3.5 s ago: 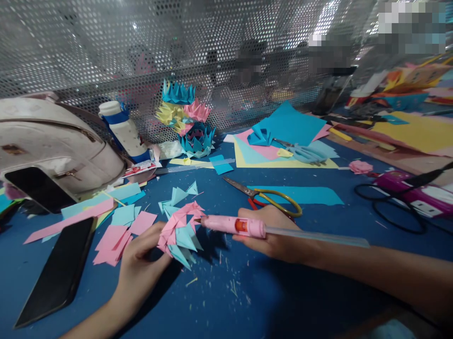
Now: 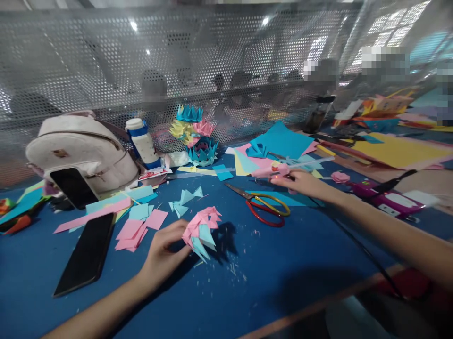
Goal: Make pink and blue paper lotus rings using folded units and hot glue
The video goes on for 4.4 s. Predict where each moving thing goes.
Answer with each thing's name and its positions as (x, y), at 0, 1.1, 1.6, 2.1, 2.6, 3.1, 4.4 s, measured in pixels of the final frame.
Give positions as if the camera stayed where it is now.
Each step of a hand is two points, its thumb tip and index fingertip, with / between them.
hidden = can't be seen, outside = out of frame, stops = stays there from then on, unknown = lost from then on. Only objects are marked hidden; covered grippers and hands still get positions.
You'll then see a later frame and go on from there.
pink and blue paper lotus ring: (202, 232) (211, 252) (203, 236) (188, 210) (185, 210) (186, 209) (192, 213)
pink hot glue gun: (275, 171) (282, 178) stops
light blue folded paper unit: (198, 192) (199, 193) (204, 193) (215, 198) (206, 204) (206, 203) (202, 227)
left hand: (196, 239)/(198, 248) (199, 258)/(204, 263) (196, 243)/(200, 251) (191, 227)/(192, 226) (189, 227)/(190, 226) (190, 226)/(190, 224) (194, 232)/(195, 228)
right hand: (271, 179)/(278, 186) (189, 191)/(189, 188) (202, 196)/(204, 192) (218, 196)/(219, 194) (216, 207)/(214, 208) (213, 204)/(211, 201) (206, 222)/(203, 221)

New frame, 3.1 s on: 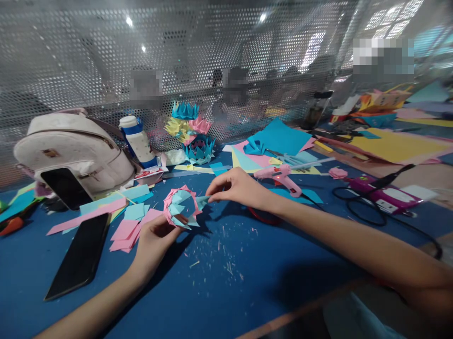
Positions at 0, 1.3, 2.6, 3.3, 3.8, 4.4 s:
pink and blue paper lotus ring: (181, 207) (188, 212) (188, 212) (187, 214) (186, 215) (183, 216)
light blue folded paper unit: (202, 202) (199, 226) (203, 222) hidden hidden hidden
left hand: (186, 225)/(186, 223) (189, 231)/(190, 226) (190, 229)/(190, 225) (186, 221)/(184, 226) (186, 221)/(181, 226) (182, 218)/(176, 227)
right hand: (208, 202)/(207, 199) (201, 221)/(198, 220) (206, 224)/(200, 222) (202, 218)/(200, 223) (201, 219)/(200, 225) (197, 223)/(196, 228)

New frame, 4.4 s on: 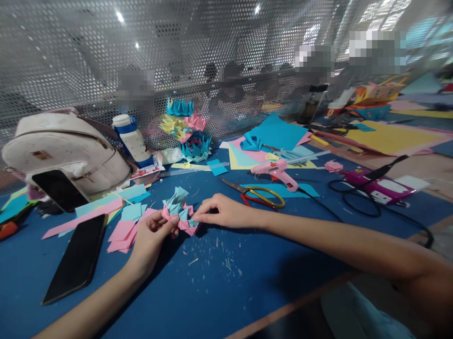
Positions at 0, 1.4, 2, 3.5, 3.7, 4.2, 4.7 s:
pink and blue paper lotus ring: (180, 215) (188, 239) (209, 252) (205, 249) (205, 248) (205, 247) (183, 215)
left hand: (180, 216)/(174, 225) (181, 253)/(179, 259) (196, 277)/(203, 278) (194, 270)/(199, 269) (192, 269)/(198, 269) (190, 269)/(197, 269) (181, 218)/(173, 228)
right hand: (194, 220)/(193, 226) (203, 226)/(198, 229) (209, 236)/(215, 239) (202, 235)/(217, 243) (202, 234)/(217, 242) (203, 239)/(214, 244) (201, 221)/(200, 227)

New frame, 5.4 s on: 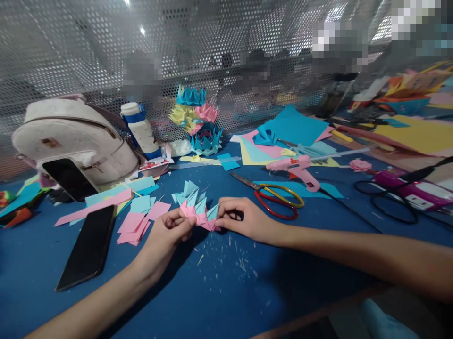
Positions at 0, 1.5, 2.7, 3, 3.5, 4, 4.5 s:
pink and blue paper lotus ring: (200, 213) (222, 251) (221, 257) (221, 257) (221, 255) (221, 255) (218, 250)
left hand: (199, 217)/(190, 229) (212, 275)/(212, 275) (214, 288)/(212, 289) (215, 288)/(213, 289) (210, 282)/(214, 271) stops
right hand: (211, 225)/(220, 229) (219, 238)/(223, 243) (215, 240)/(230, 246) (210, 234)/(230, 240) (217, 243)/(230, 245) (216, 240)/(232, 242) (216, 234)/(229, 238)

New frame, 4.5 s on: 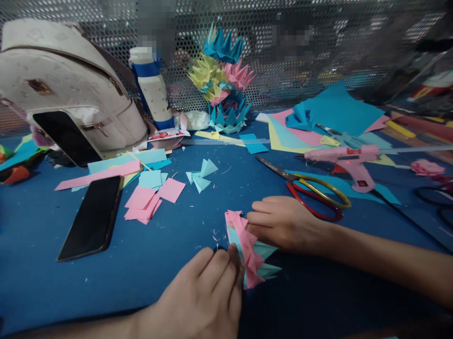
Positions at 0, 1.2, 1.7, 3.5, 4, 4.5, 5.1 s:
pink and blue paper lotus ring: (248, 249) (244, 217) (248, 225) (233, 201) (259, 237) (242, 216) (241, 208)
pink hot glue gun: (348, 157) (348, 157) (348, 157) (348, 157) (348, 157) (348, 157) (355, 149)
left hand: (239, 289)/(239, 273) (225, 199)/(233, 207) (225, 211)/(226, 218) (221, 208)/(215, 196) (253, 258)/(246, 245) (238, 234)/(237, 229) (237, 228)/(238, 221)
right hand: (247, 229)/(259, 234) (259, 209)/(250, 195) (288, 200)/(271, 216) unknown

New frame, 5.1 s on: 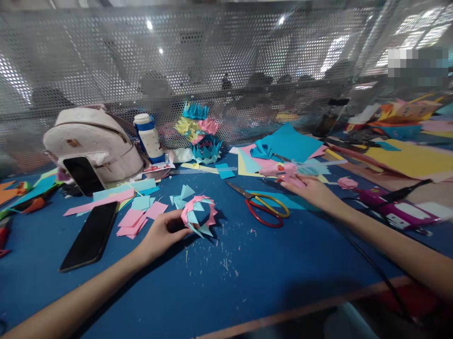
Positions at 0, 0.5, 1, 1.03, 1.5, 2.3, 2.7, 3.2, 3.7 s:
pink and blue paper lotus ring: (200, 216) (197, 206) (200, 211) stops
pink hot glue gun: (284, 171) (231, 201) stops
left hand: (196, 230)/(198, 226) (194, 218)/(196, 215) (195, 218)/(195, 223) stops
right hand: (281, 180)/(280, 182) (236, 214)/(234, 212) (236, 215)/(243, 226) (236, 215)/(248, 228) (236, 215)/(255, 228) (234, 214)/(230, 213) (234, 214)/(231, 218) (234, 214)/(232, 216) (236, 214)/(228, 212)

